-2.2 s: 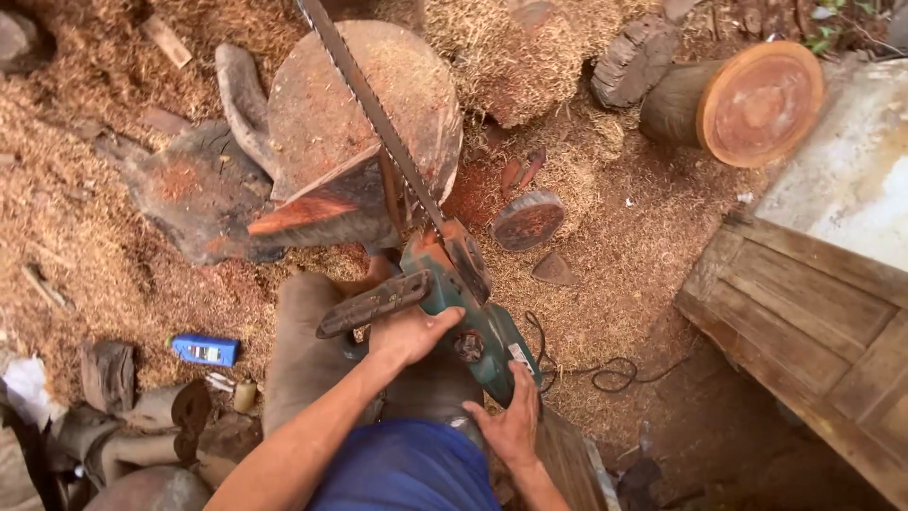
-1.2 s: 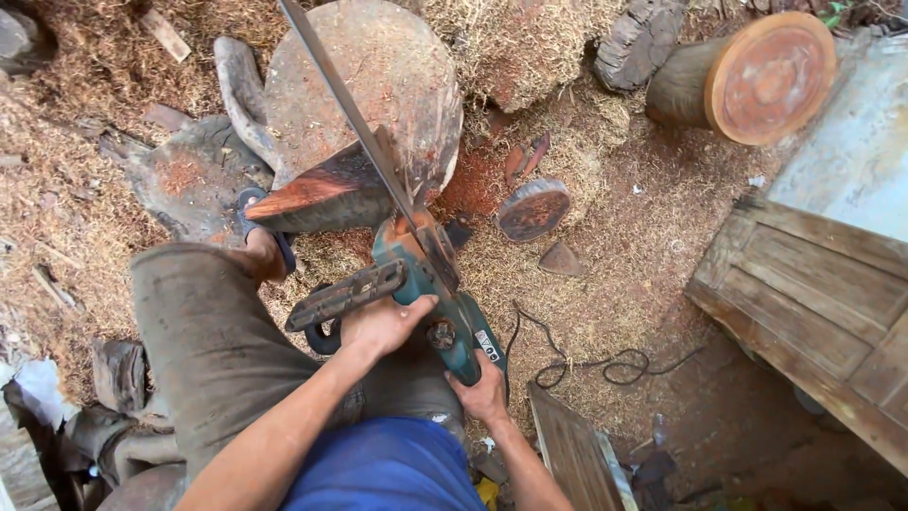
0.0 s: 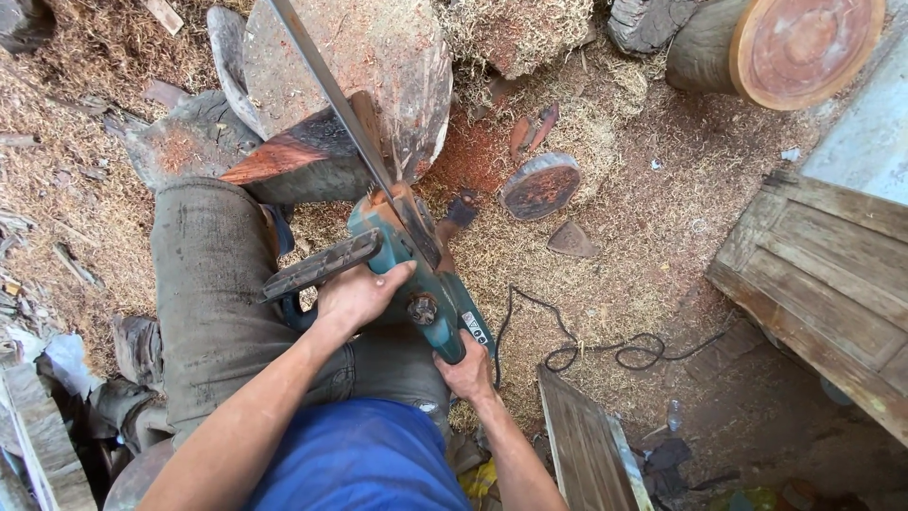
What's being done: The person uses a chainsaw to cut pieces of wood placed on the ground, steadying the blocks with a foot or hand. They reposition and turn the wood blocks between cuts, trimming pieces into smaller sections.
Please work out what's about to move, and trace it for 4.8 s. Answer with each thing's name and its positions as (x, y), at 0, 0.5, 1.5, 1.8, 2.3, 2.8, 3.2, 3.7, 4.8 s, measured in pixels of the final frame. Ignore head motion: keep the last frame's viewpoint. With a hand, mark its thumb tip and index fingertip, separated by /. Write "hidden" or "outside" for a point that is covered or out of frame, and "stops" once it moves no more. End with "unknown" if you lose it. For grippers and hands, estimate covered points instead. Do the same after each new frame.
teal electric chainsaw: (396, 231) (398, 232) (408, 239) (408, 241) (410, 241) stops
left hand: (412, 270)/(379, 268) (414, 268)/(381, 278) (419, 271)/(392, 271) (420, 271)/(400, 269) (423, 270)/(405, 268) stops

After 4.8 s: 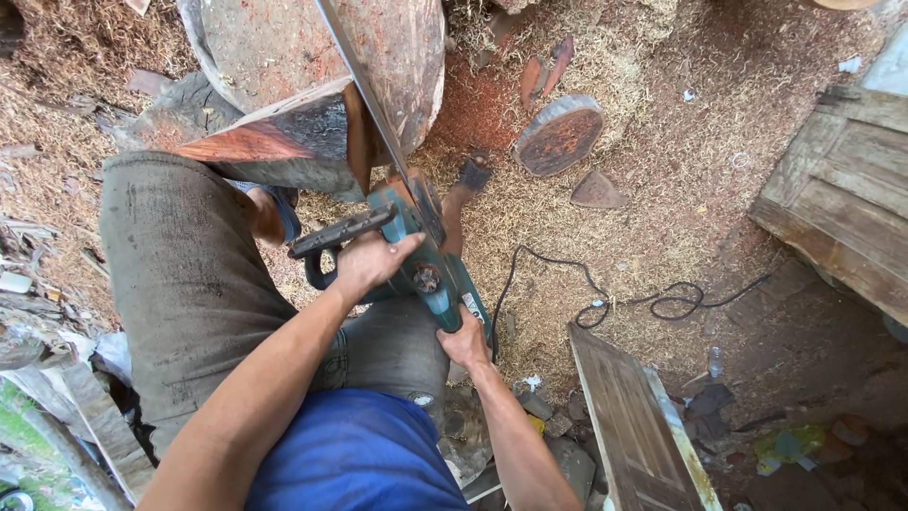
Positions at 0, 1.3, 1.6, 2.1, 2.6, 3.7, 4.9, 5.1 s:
teal electric chainsaw: (406, 210) (521, 217) (573, 235) (512, 205) (356, 109) (212, 94) stops
reddish wood block with a drawn circle: (284, 139) (261, 120) (276, 168) (311, 176) (265, 228) (236, 263) (190, 300) (204, 296)
left hand: (421, 238)/(402, 238) (209, 90)/(219, 160) (241, 191)/(264, 177) (277, 217)/(296, 200) (224, 284)/(232, 234) (102, 309)/(164, 239) outside outside/(28, 289)
right hand: (442, 330)/(450, 309) (532, 244)/(523, 247) (584, 269)/(577, 274) (539, 233)/(529, 237) (387, 128)/(371, 136) (220, 220)/(265, 190) (216, 252)/(256, 212) (214, 257)/(261, 208)

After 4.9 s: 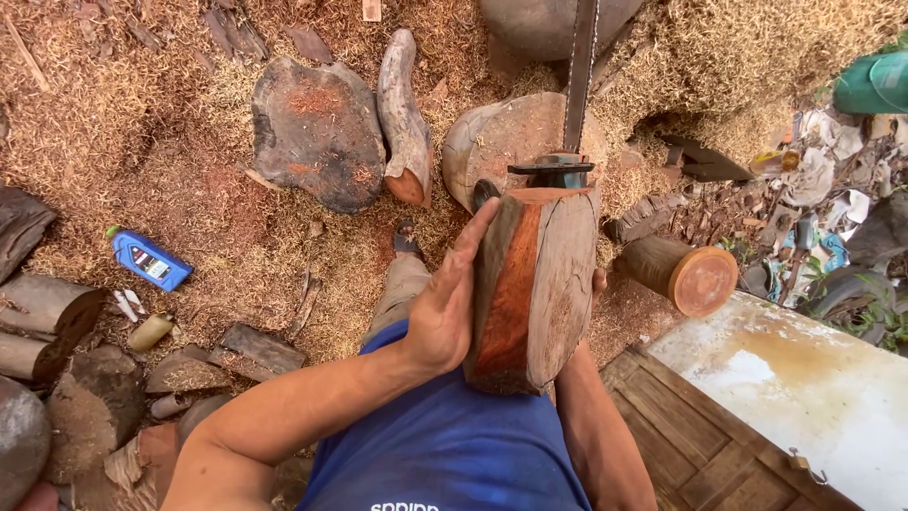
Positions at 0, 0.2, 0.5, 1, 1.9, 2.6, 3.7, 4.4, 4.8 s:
reddish wood block with a drawn circle: (532, 288) (521, 288) (488, 270) (452, 283) (490, 293) (504, 303) (462, 257) (453, 298) (450, 272)
left hand: (456, 255)/(489, 208) (450, 271)/(461, 205) (375, 216)/(436, 201) (347, 232)/(408, 225) (451, 309)/(437, 266) (466, 333)/(465, 268) (410, 231)/(409, 239) (405, 246)/(437, 245) (393, 241)/(412, 218)
right hand: (591, 280)/(538, 249) (594, 283)/(543, 250) (582, 278)/(545, 248) (561, 279)/(528, 256) (588, 274)/(557, 248) (598, 279)/(566, 251) (530, 289)/(503, 303) (498, 358)/(528, 309) (496, 385)/(551, 256)

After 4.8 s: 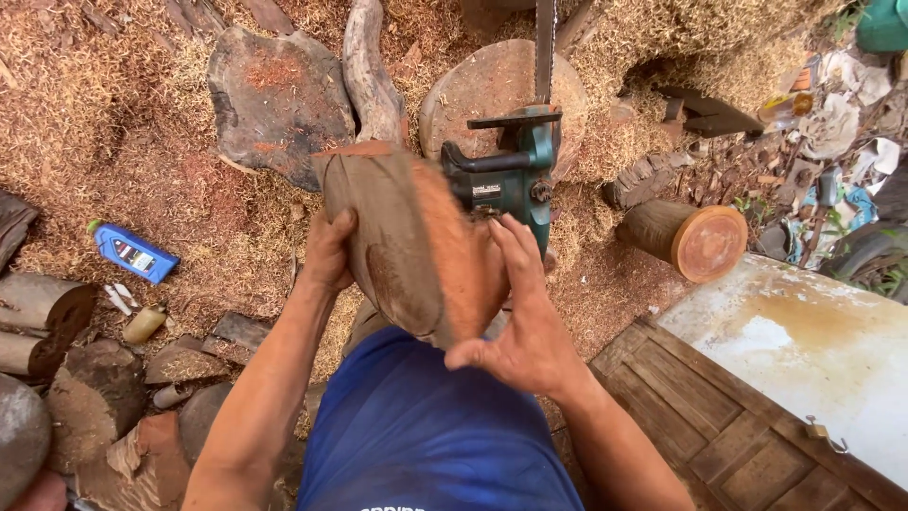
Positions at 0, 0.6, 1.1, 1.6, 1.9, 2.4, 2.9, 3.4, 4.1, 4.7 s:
teal electric chainsaw: (532, 139) (532, 139) (532, 139) (532, 139) (532, 139) (532, 139) (532, 139) (558, 147) (600, 407) (594, 395)
reddish wood block with a drawn circle: (409, 244) (456, 262) (493, 248) (465, 233) (456, 246) (464, 234) (432, 260) (398, 214) (535, 169) (574, 151)
left hand: (349, 216)/(377, 194) (389, 277)/(413, 218) (424, 269)/(414, 209) (374, 195)/(399, 203) (360, 180)/(401, 192) (383, 136)/(406, 160) (402, 253)/(373, 216) (357, 225)/(316, 189) (499, 172)/(499, 189) (522, 193)/(498, 179)
right hand: (452, 356)/(506, 217) (524, 228)/(500, 205) (547, 203)/(502, 192) (536, 156)/(505, 153) (517, 177)/(477, 175) (544, 165)/(518, 148) (487, 204)/(470, 206) (546, 158)/(529, 160) (581, 422)/(577, 429) (570, 412)/(569, 417)

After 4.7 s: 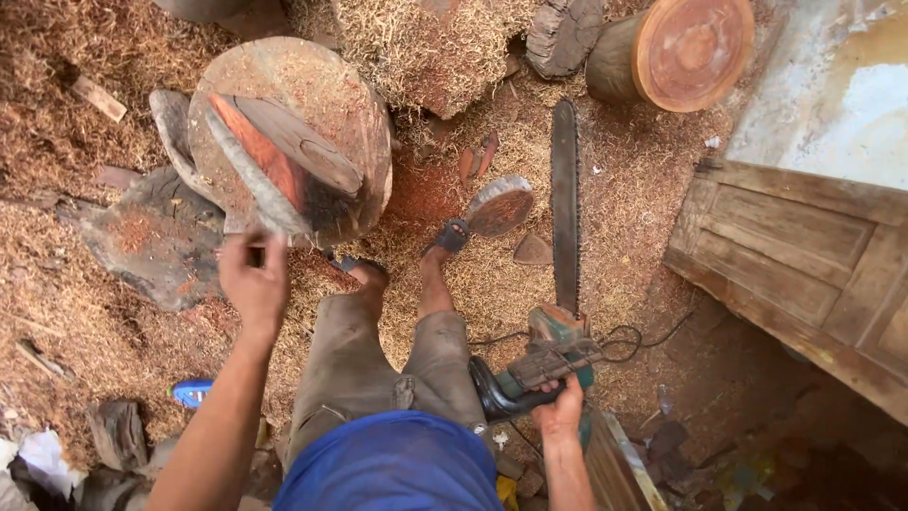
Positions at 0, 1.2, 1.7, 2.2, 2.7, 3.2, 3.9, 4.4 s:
teal electric chainsaw: (559, 345) (297, 327) (360, 275) (354, 262) (354, 259) (351, 260) (373, 266) (365, 267)
left hand: (286, 239)/(267, 237) (395, 313)/(351, 288) (414, 303)/(378, 295) (408, 294)/(367, 280) (407, 292)/(366, 280) (405, 291)/(377, 279) (403, 299)/(370, 282) (404, 296)/(368, 287)
right hand: (565, 362)/(561, 371) (438, 391)/(440, 341) (457, 364)/(466, 339) (451, 348)/(457, 330) (451, 342)/(458, 327) (453, 341)/(460, 330) (451, 346)/(457, 330) (450, 349)/(455, 335)

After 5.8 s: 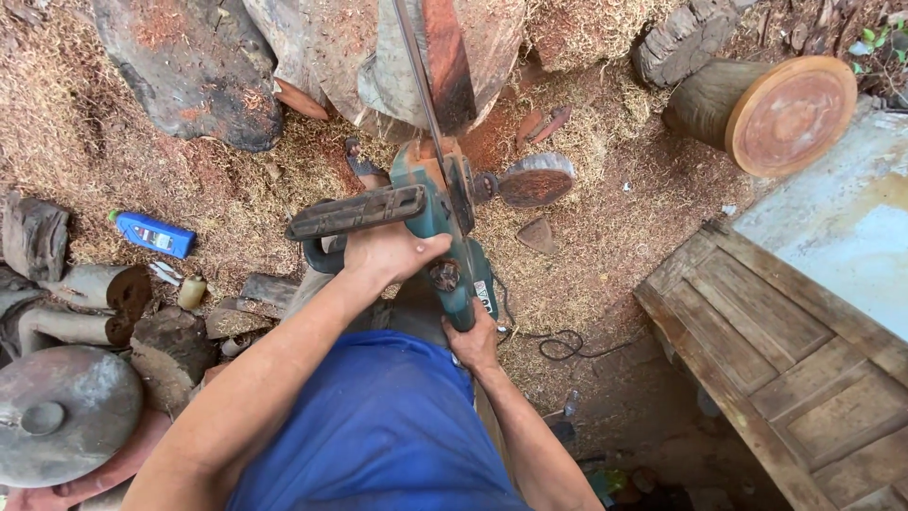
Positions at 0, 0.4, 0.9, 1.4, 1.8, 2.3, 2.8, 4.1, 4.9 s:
left hand: (447, 241)/(405, 195) (443, 241)/(408, 196) (432, 236)/(405, 205) (441, 216)/(404, 221) (445, 216)/(408, 223) (444, 225)/(411, 226) (438, 219)/(407, 223) (433, 222)/(403, 230) (436, 224)/(401, 222)
right hand: (445, 317)/(458, 305) (439, 319)/(454, 303) (425, 317)/(447, 297) (455, 321)/(477, 294) (461, 316)/(481, 290) (459, 313)/(474, 295) (458, 312)/(473, 295) (452, 319)/(465, 301) (449, 322)/(464, 306)

